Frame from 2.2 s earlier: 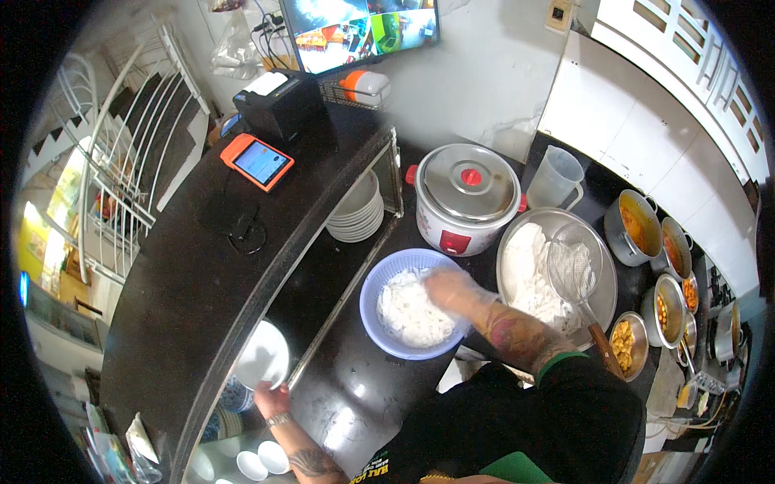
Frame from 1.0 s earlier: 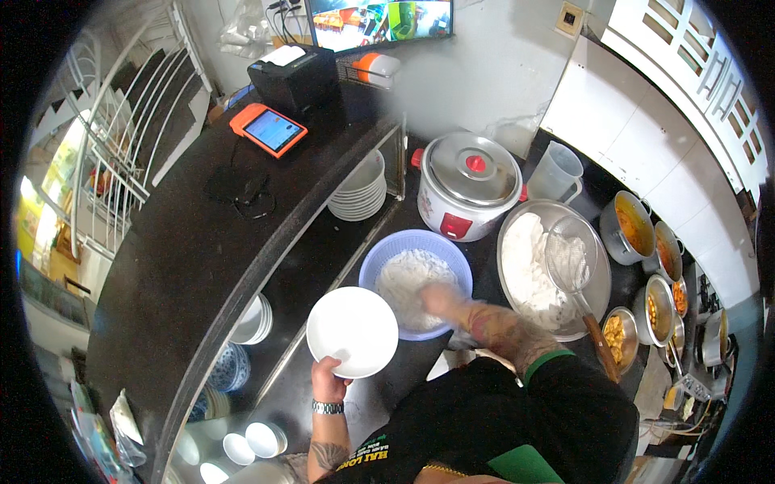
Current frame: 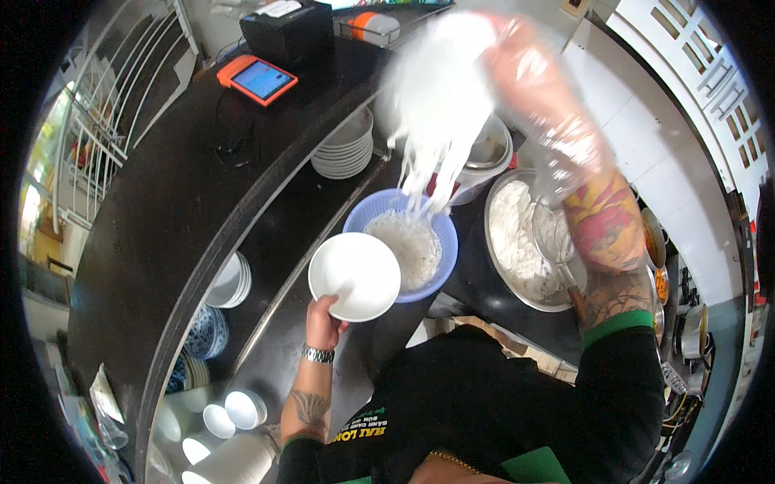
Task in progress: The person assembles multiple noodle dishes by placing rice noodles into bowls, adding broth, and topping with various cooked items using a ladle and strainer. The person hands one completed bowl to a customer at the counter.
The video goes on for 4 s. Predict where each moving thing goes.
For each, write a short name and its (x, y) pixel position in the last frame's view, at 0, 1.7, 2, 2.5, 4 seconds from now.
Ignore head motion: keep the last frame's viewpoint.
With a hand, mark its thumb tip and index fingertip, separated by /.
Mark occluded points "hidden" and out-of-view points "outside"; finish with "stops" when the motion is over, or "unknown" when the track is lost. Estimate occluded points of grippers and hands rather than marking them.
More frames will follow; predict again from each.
white noodle bowl: (355, 277) (377, 259) (382, 261) (375, 263) (326, 318)
handful of white rice noodles: (436, 109) (343, 270) (335, 278) (377, 265) (329, 318)
left hand: (332, 293)/(339, 289) (333, 264)/(363, 264) (340, 263)/(368, 265) (344, 278)/(345, 268) (225, 282)/(239, 284)
right hand: (470, 61)/(449, 47) (371, 171)/(359, 170) (400, 86)/(383, 75) (553, 43)/(544, 27) (419, 260)/(413, 240)

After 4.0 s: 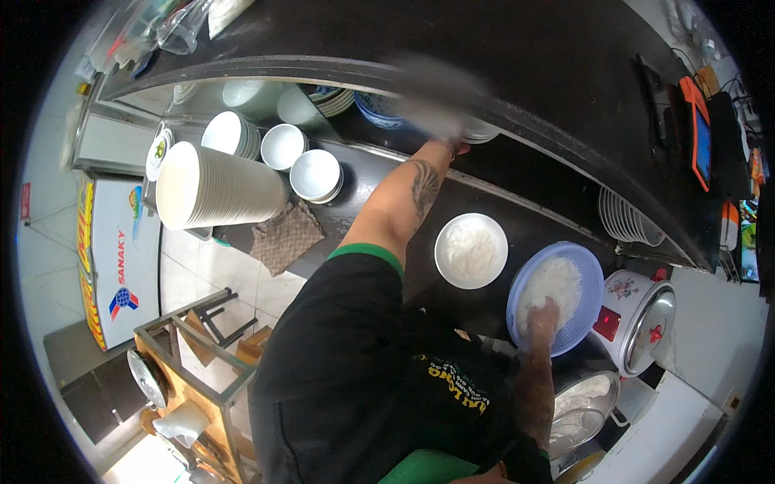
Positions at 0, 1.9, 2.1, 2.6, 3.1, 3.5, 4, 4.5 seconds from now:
white noodle bowl: hidden (585, 335) (576, 328) (563, 313) (476, 239) (381, 229) (391, 236) (391, 236)
handful of white rice noodles: hidden (591, 343) (584, 340) (559, 314) (471, 237) (382, 232) (388, 237) (388, 237)
left hand: (456, 104)/(456, 118) (590, 299)/(586, 302) (576, 286)/(575, 299) (559, 277)/(554, 296) (438, 224)/(451, 220) (352, 231)/(359, 233) (414, 297)/(413, 277) (470, 383)/(470, 378)
right hand: (532, 309)/(548, 297) (604, 354)/(610, 342) (609, 353)/(613, 340) unknown

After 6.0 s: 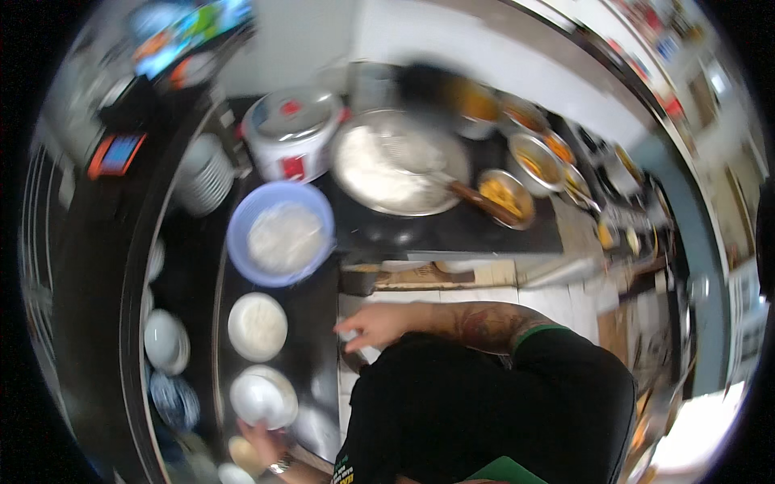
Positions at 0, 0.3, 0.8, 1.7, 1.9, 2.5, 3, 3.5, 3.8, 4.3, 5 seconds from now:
small white patterned bowl: (258, 398) (436, 310) (585, 263) (628, 193) (632, 188) (631, 175) (632, 169) stops
black-handled metal ladle: hidden hidden hidden (639, 181) (650, 180) (648, 177) (656, 168) (658, 171) (657, 175) (644, 178) (660, 168)
left hand: (261, 418)/(241, 405) (424, 319)/(417, 300) (581, 253)/(578, 254) (629, 190)/(620, 190) (633, 187)/(623, 187) (629, 173)/(622, 176) (630, 167)/(624, 169) stops
right hand: (355, 346)/(342, 326) (455, 299)/(439, 294) (619, 274)/(610, 273) (641, 183)/(640, 181) (653, 186)/(653, 183) (653, 176)/(653, 175) (670, 168)/(669, 166) (670, 181)/(672, 177) (668, 194)/(671, 191) (648, 188)/(649, 185) (674, 169)/(672, 167)

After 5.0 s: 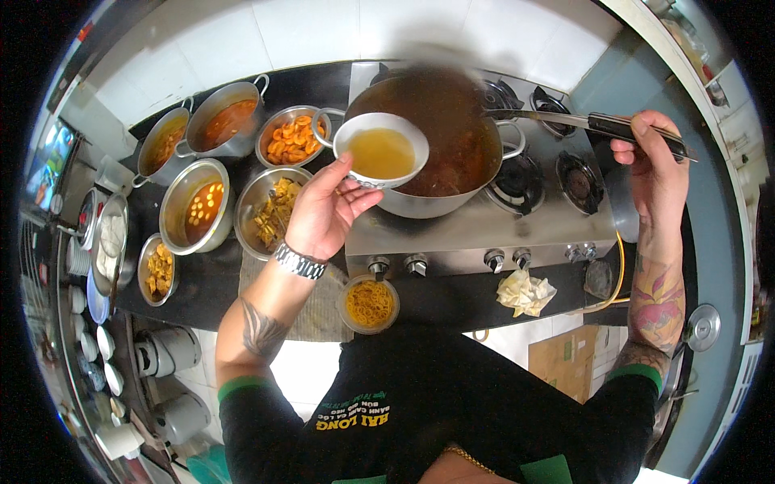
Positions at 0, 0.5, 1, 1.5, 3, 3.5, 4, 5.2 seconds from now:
small white patterned bowl: (380, 150) (388, 155) (381, 169) (323, 245) (84, 389) (58, 370) hidden hidden
black-handled metal ladle: (563, 119) (524, 143) (517, 162) (521, 150) hidden hidden hidden hidden
left hand: (340, 156)/(358, 156) (346, 163)/(360, 172) (333, 184)/(352, 180) (287, 280)/(302, 260) (86, 405)/(87, 395) (73, 398)/(74, 389) (101, 406)/(102, 399) (137, 395)/(141, 393)
right hand: (636, 122)/(632, 113) (607, 204)/(620, 193) (604, 239)/(619, 227) (595, 166)/(596, 159) (79, 372)/(85, 376) (54, 361)/(58, 363) unknown

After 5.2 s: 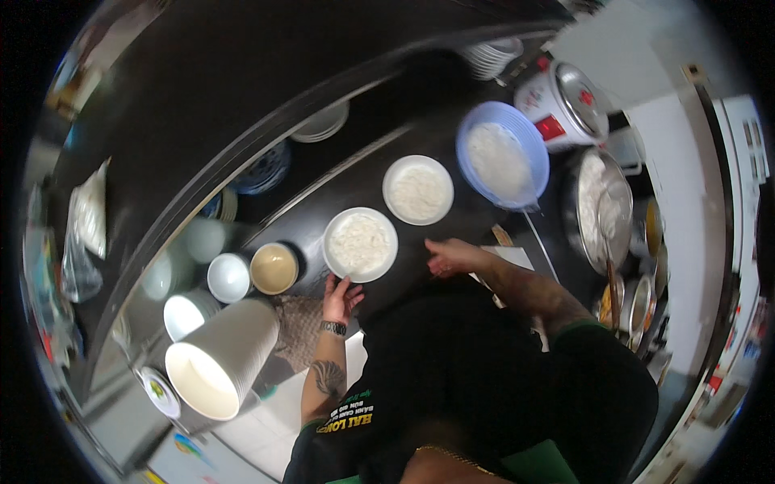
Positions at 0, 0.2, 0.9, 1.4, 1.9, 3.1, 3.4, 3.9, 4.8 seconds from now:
white noodle bowl: (418, 190) (407, 189) (564, 356) (598, 354) (608, 351) stops
white noodle bowl: (360, 244) (356, 244) (521, 326) (603, 349) (628, 319) (650, 294) (651, 294) (660, 290) (665, 302)
long metal tongs: hidden hidden (625, 356) (625, 356) (625, 356) hidden hidden (665, 299) (672, 329)
handful of white rice noodles: (418, 192) (407, 192) (563, 357) (596, 354) (606, 351) stops
handful of white rice noodles: (360, 246) (355, 246) (518, 326) (600, 349) (626, 320) (648, 294) (649, 294) (658, 291) (662, 303)
left hand: (344, 280)/(340, 273) (337, 271)/(333, 258) (475, 325)/(481, 303) (580, 344)/(581, 326) (613, 318)/(609, 304) (624, 294)/(617, 283) (624, 295)/(617, 284) (644, 286)/(639, 277) (650, 298)/(647, 288)
right hand: (421, 236)/(422, 251) (415, 211)/(408, 212) (552, 371)/(547, 365) (582, 364)/(580, 359) (608, 373)/(610, 373) (656, 285)/(659, 278) (653, 280)/(654, 279) (662, 307)/(665, 302) (668, 351)/(675, 342)

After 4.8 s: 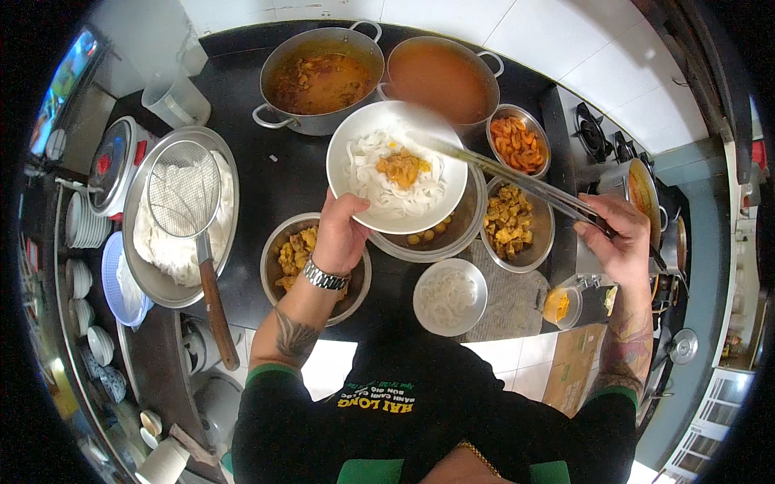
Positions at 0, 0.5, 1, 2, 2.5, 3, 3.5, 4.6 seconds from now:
white noodle bowl: (397, 167) (398, 171) (399, 177) (366, 196) (368, 181) (412, 189) (431, 238) (432, 340)
long metal tongs: (527, 183) (517, 207) (514, 205) (511, 122) (510, 102) (518, 207) (554, 280) (528, 337)
handful of white rice noodles: (395, 173) (395, 177) (395, 183) (365, 191) (369, 180) (410, 190) (429, 241) (431, 343)
left hand: (359, 196)/(368, 169) (362, 205)/(364, 170) (365, 210)/(360, 172) (329, 233)/(330, 199) (337, 217)/(337, 184) (373, 216)/(374, 182) (388, 269)/(400, 232) (425, 381)/(401, 348)
right hand: (578, 230)/(582, 195) (578, 248)/(580, 212) (580, 251)/(582, 213) (473, 99)/(479, 95) (513, 110)/(520, 100) (571, 243)/(573, 207) (607, 316)/(616, 286) (579, 332)/(578, 315)

